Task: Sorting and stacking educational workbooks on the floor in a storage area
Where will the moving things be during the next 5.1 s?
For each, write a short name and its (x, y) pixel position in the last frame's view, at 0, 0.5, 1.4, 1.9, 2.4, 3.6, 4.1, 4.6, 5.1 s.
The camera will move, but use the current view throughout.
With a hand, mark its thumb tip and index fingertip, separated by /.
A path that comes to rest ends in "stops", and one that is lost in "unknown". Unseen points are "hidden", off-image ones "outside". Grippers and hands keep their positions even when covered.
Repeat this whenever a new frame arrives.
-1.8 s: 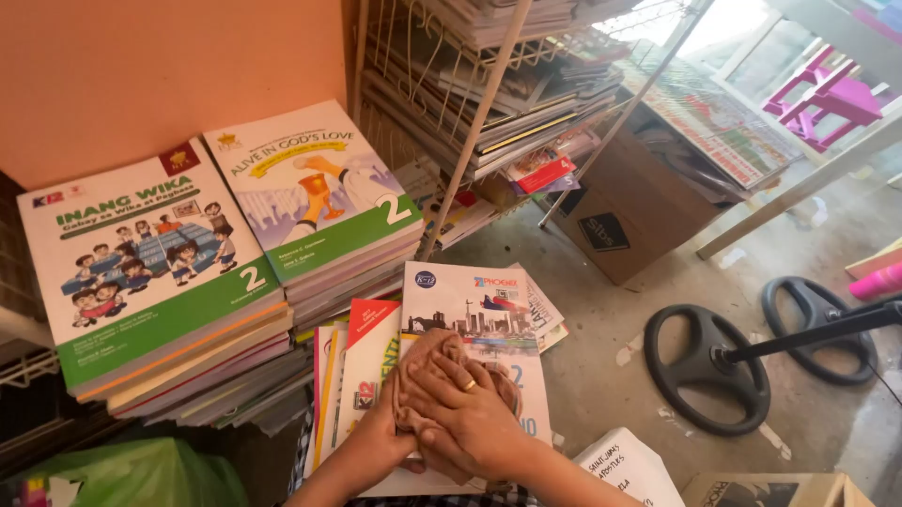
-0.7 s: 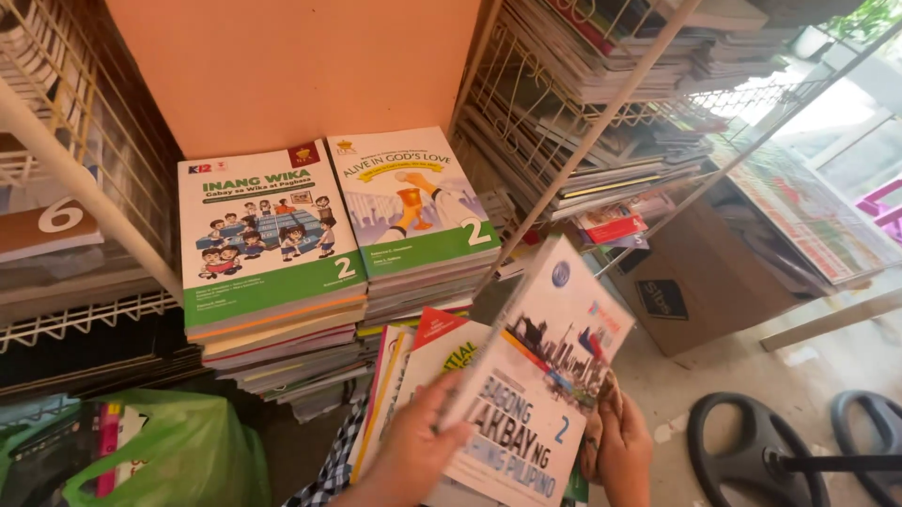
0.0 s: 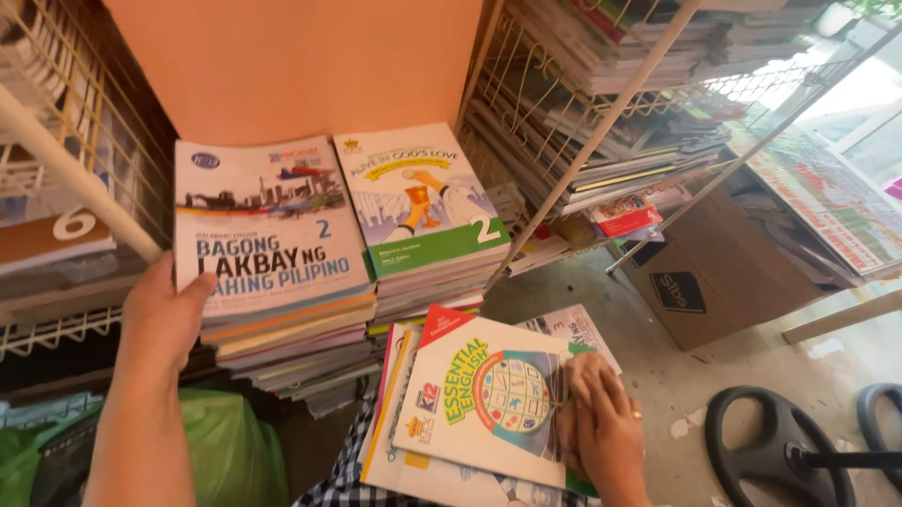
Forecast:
brown cleaning cloth: (584, 397) (553, 376) (446, 368) (553, 369) (619, 457) (546, 331) (555, 437) (637, 445) (536, 442)
Essential English 2 workbook: (493, 394) (493, 394) (508, 397) (500, 403) (539, 405) (514, 396) (513, 390) (518, 391) (515, 375)
left hand: (205, 285)/(194, 258) (341, 353)/(343, 335) (407, 400)/(406, 383) (454, 436)/(426, 387) (462, 385)/(456, 364) (489, 492)/(474, 402) (493, 493)/(470, 416) (490, 490)/(468, 440) (476, 439)/(469, 400)
right hand: (582, 403)/(584, 377) (523, 399)/(540, 356) (409, 402)/(403, 356) (530, 371)/(540, 323) (612, 431)/(622, 398) (536, 333)/(531, 305) (525, 467)/(521, 436) (652, 447)/(651, 413) (540, 443)/(548, 408)

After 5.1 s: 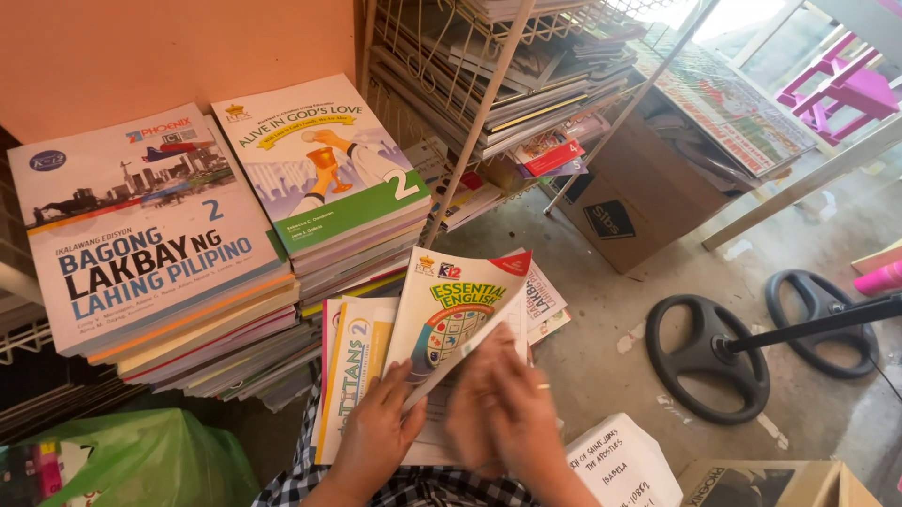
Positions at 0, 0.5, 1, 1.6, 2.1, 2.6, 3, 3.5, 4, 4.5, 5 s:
brown cleaning cloth: (482, 394) (484, 287) (454, 353) (509, 321) (569, 344) (587, 336) (592, 331) (501, 373) (479, 283) (472, 370) (570, 359)
Essential English 2 workbook: (454, 335) (426, 348) (420, 336) (418, 337) (458, 351) (465, 352) (462, 350) (429, 342) (426, 344) (445, 335) (460, 348)
left hand: (424, 405)/(411, 369) (373, 405)/(374, 408) (364, 406)/(371, 393) (363, 401)/(367, 381) (422, 414)/(419, 400) (438, 453)/(421, 410) (436, 444)/(425, 434) (381, 395)/(387, 395) (385, 407)/(384, 394) (394, 423)/(404, 410) (461, 459)/(454, 431)
right hand: (486, 395)/(488, 360) (453, 281)/(464, 253) (394, 374)/(409, 331) (495, 332)/(495, 306) (577, 328)/(567, 320) (606, 327)/(596, 313) (615, 326)/(606, 309) (503, 387)/(502, 364) (442, 293)/(449, 262) (409, 402)/(421, 361) (576, 358)/(568, 340)

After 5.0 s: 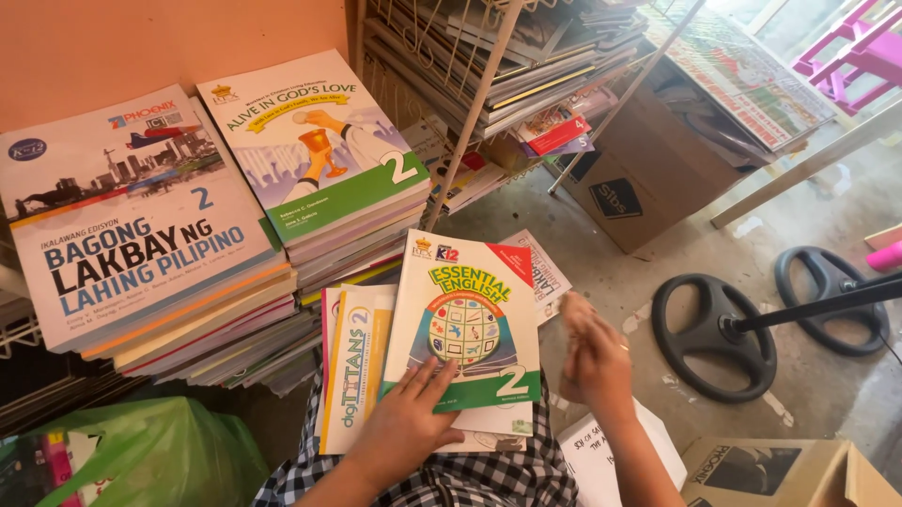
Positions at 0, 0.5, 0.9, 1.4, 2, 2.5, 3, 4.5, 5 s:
brown cleaning cloth: (576, 338) (596, 343) (489, 382) (516, 285) (495, 380) (550, 332) hidden (599, 304) (455, 347)
Essential English 2 workbook: (464, 327) (466, 325) (456, 322) (448, 315) (454, 315) (468, 316) (468, 320) (444, 327) (433, 343)
left hand: (465, 438)/(457, 410) (441, 390)/(441, 366) (422, 389)/(420, 363) (409, 386)/(405, 362) (432, 395)/(425, 371) (453, 403)/(451, 379) (483, 437)/(481, 404) (360, 363)/(353, 326) (363, 360)/(319, 317)
right hand: (582, 337)/(574, 319) (612, 350)/(602, 327) (450, 387)/(450, 356) (436, 331)/(437, 308) (458, 413)/(448, 375) (499, 348)/(496, 330) (534, 270)/(532, 257) (612, 327)/(623, 288) (431, 362)/(423, 329)

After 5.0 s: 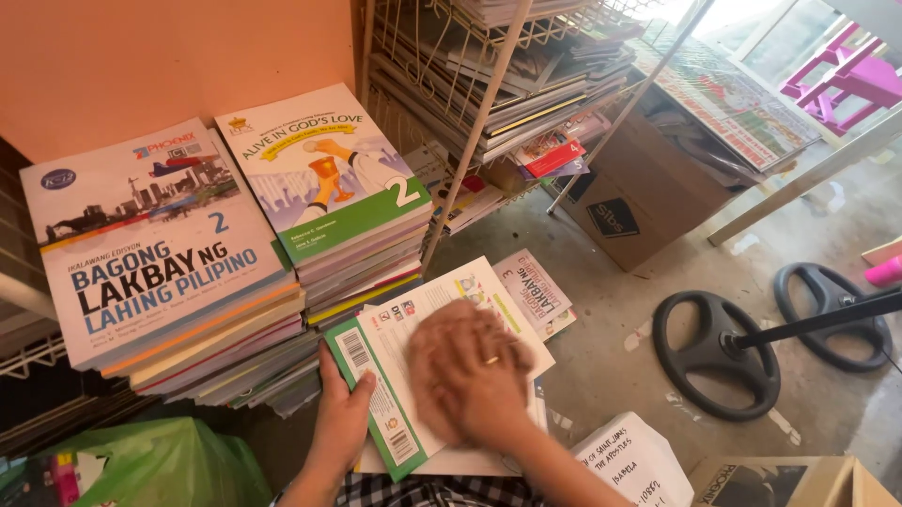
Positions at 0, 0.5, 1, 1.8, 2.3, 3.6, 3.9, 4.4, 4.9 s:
brown cleaning cloth: (458, 366) (406, 353) (552, 335) (558, 333) (551, 401) (546, 345) (535, 390) (534, 377) (548, 413)
Essential English 2 workbook: (437, 363) (440, 359) (443, 323) (331, 178) (326, 171) stops
Bagong Lakbay 3 workbook with orange title: (530, 290) (530, 290) (530, 290) (530, 290) (530, 290) (515, 269) (507, 281) stops
left hand: (369, 381)/(326, 339) (367, 382)/(326, 346) (381, 343)/(341, 279) (401, 248)/(410, 203) (415, 259)/(422, 232) (442, 360)/(437, 338) (447, 348)/(443, 328) (443, 336)/(440, 317) (440, 333)/(436, 314)
right hand: (435, 381)/(427, 349) (373, 383)/(367, 340) (561, 316)/(561, 304) (571, 321)/(567, 311) (561, 385)/(556, 369) (547, 324)/(560, 314) (541, 365)/(549, 368) (543, 356)/(543, 351) (566, 384)/(572, 386)

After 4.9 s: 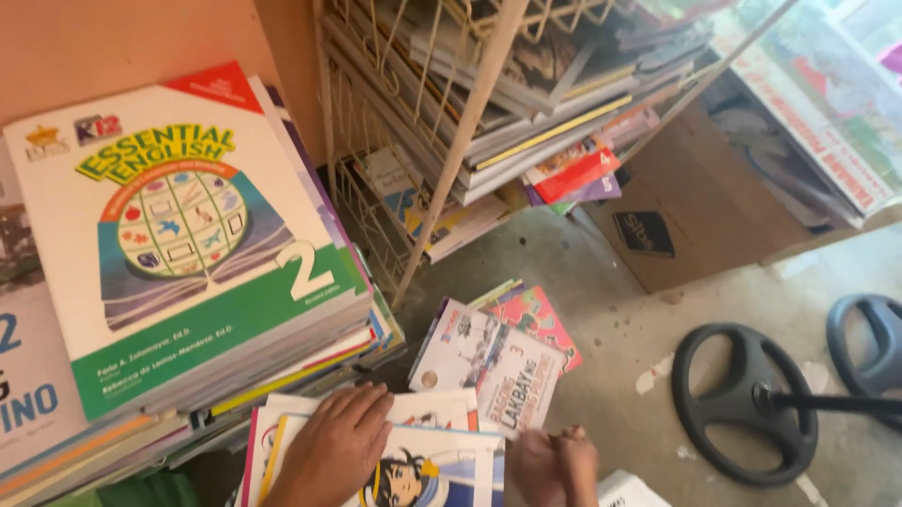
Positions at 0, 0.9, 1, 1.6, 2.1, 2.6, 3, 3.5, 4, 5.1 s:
brown cleaning cloth: (533, 468) (537, 410) (545, 405) (527, 467) outside outside (383, 463) outside outside (286, 479)
Bagong Lakbay 3 workbook with orange title: (488, 369) (497, 361) (498, 359) (629, 414) outside outside outside outside outside outside
purple workbook: hidden hidden hidden (646, 328) outside outside outside hidden hidden hidden
left hand: (388, 430)/(388, 400) (397, 432)/(399, 403) (398, 433)/(400, 403) outside/(377, 434) (315, 500)/(277, 456) (251, 485)/(248, 434) (246, 486)/(245, 435) outside/(206, 452) (328, 504)/(304, 448) outside
right hand: (558, 436)/(565, 437) (555, 395)/(570, 374) (560, 394)/(578, 376) (751, 430)/(729, 391) (540, 498)/(529, 481) (421, 495)/(440, 427) (347, 454)/(379, 384) outside/(162, 458) outside/(397, 471) outside/(191, 479)

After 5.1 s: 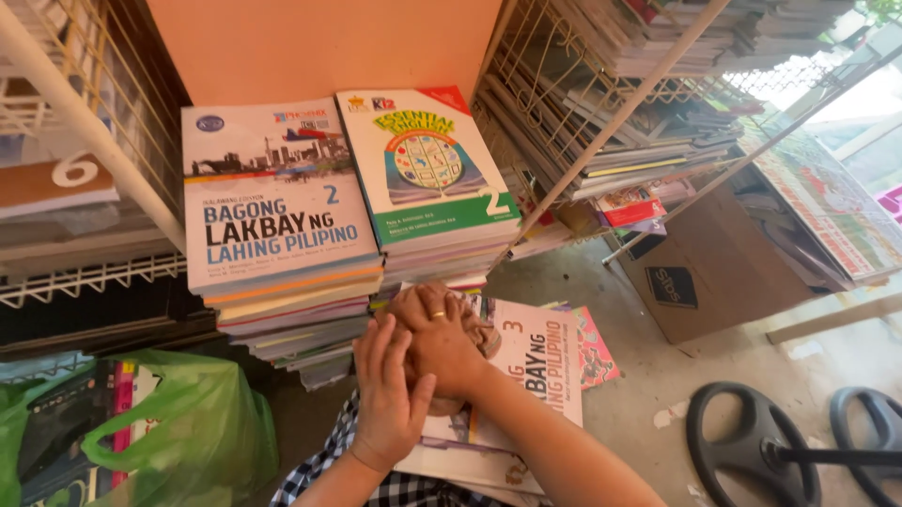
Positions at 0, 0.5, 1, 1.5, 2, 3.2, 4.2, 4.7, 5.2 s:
brown cleaning cloth: (443, 338) (501, 334) (577, 377) (625, 424) (614, 416) (523, 309) (538, 315) (552, 341) (622, 461)
Bagong Lakbay 3 workbook with orange title: (488, 366) (483, 367) (492, 378) (534, 394) (515, 380) (499, 379) (513, 377) (507, 372) (522, 370)
left hand: (430, 376)/(407, 333) (445, 377)/(426, 335) (446, 457)/(448, 386) (454, 413)/(473, 371) (455, 345)/(450, 308) (460, 353)/(453, 320) (517, 425)/(502, 379) (521, 482)/(533, 437) (519, 472)/(502, 435)
right hand: (397, 358)/(384, 326) (480, 330)/(476, 285) (576, 359)/(575, 326) (619, 394)/(622, 373) (615, 412)/(613, 364) (479, 294)/(488, 267) (522, 324)/(528, 289) (539, 362)/(545, 322) (620, 437)/(615, 414)

